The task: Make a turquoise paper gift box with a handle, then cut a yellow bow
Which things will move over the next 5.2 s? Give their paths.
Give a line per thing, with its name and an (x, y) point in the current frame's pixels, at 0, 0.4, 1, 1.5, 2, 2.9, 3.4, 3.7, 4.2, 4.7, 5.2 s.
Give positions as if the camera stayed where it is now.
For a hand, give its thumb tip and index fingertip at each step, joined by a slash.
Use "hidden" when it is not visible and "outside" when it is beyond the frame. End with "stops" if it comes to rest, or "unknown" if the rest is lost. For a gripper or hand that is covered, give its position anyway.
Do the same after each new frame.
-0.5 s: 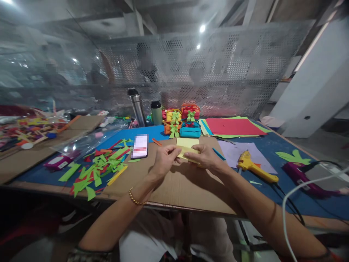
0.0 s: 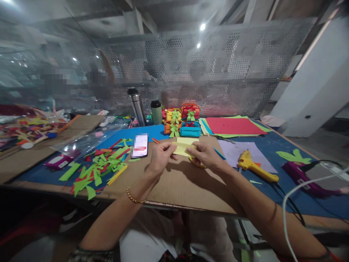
folded yellow paper piece: (183, 150) (183, 149) (185, 150) (185, 151) (185, 151) (185, 153) (186, 156) (187, 153) (186, 153) (185, 153) (186, 149)
left hand: (181, 145)/(178, 151) (181, 144)/(177, 150) (183, 145)/(180, 151) (184, 147)/(182, 153) (185, 146)/(182, 154) (183, 146)/(181, 155) (183, 150)/(181, 159) (187, 149)/(182, 157) (184, 150)/(178, 158) (191, 154)/(182, 162) (184, 149)/(179, 157)

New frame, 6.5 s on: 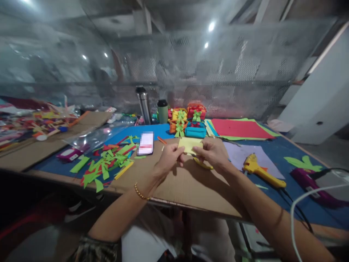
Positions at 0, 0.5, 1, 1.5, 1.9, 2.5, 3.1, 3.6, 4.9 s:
folded yellow paper piece: (189, 146) (189, 146) (191, 146) (190, 147) (189, 146) (190, 146) (191, 148) (191, 149) (180, 138)
left hand: (187, 146)/(183, 154) (192, 147)/(186, 154) (188, 147)/(185, 152) (188, 148)/(185, 151) (189, 148)/(186, 153) (189, 147)/(185, 153) (191, 149)/(186, 155) (190, 149)/(183, 155) (174, 140)/(172, 146)

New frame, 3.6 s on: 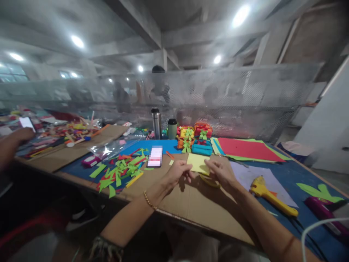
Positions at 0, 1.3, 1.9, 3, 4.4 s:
folded yellow paper piece: (198, 164) (188, 154) (177, 142) (207, 156) (206, 158)
scissors with yellow and red handles: (208, 179) hidden (211, 173) (230, 200) (227, 197)
left hand: (198, 165)/(190, 170) (182, 155)/(181, 160) (173, 145)/(173, 152) (202, 157)/(200, 172) (203, 161)/(201, 176)

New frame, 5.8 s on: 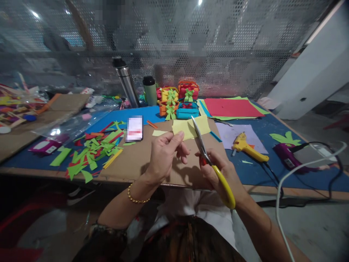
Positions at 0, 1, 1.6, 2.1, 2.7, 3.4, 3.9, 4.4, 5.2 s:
folded yellow paper piece: (190, 127) (197, 158) (194, 145) (176, 121) (175, 127) (174, 128) stops
scissors with yellow and red handles: (210, 162) (214, 151) (215, 142) (210, 154) (200, 147) stops
left hand: (189, 132)/(186, 150) (201, 160)/(191, 167) (197, 146)/(189, 154) (178, 124)/(177, 127) (175, 128)/(172, 134) (174, 129)/(168, 138) stops
right hand: (195, 163)/(195, 157) (199, 153)/(203, 142) (197, 142)/(203, 135) (196, 159)/(194, 151) (189, 150)/(186, 147) (187, 153)/(187, 150) stops

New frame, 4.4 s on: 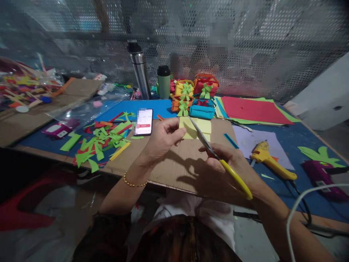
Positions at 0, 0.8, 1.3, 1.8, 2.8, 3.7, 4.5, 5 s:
folded yellow paper piece: (188, 129) (188, 128) (188, 129) (189, 130) (188, 133) (190, 136) (190, 131) (203, 124)
scissors with yellow and red handles: (216, 155) (216, 155) (217, 155) (218, 156) (219, 158) (219, 159) (227, 142) (216, 141)
left hand: (189, 131)/(181, 138) (189, 130)/(181, 137) (189, 131)/(181, 138) (189, 131)/(181, 139) (188, 133)/(178, 141) (192, 137)/(180, 144) (192, 134)/(183, 139) (207, 128)/(198, 132)
right hand: (199, 159)/(198, 154) (200, 159)/(198, 153) (200, 158)/(198, 153) (200, 161)/(199, 154) (202, 165)/(200, 155) (202, 165)/(202, 157) (213, 139)/(216, 140) (215, 138)/(217, 138)

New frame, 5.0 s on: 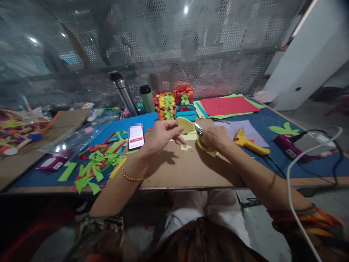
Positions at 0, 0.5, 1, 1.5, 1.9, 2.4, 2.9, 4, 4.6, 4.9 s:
folded yellow paper piece: (185, 126) (185, 131) (188, 137) (186, 142) (188, 141) (188, 136) (188, 137) (185, 134) (182, 127) (188, 131)
left hand: (188, 129)/(183, 134) (186, 135)/(187, 132) (189, 129)/(189, 135) (188, 143)/(192, 138) (190, 137)/(184, 144) (189, 133)/(184, 138) (188, 132)/(185, 138) (181, 131)/(182, 131) (183, 129)/(181, 130) (189, 136)/(189, 136)
right hand: (202, 136)/(204, 136) (186, 133)/(185, 135) (187, 133)/(187, 137) (191, 136)/(190, 140) (190, 130)/(194, 138) (185, 136)/(193, 145) (186, 135)/(197, 144) (185, 132)/(194, 145) (192, 126)/(193, 134) (190, 130)/(195, 135)

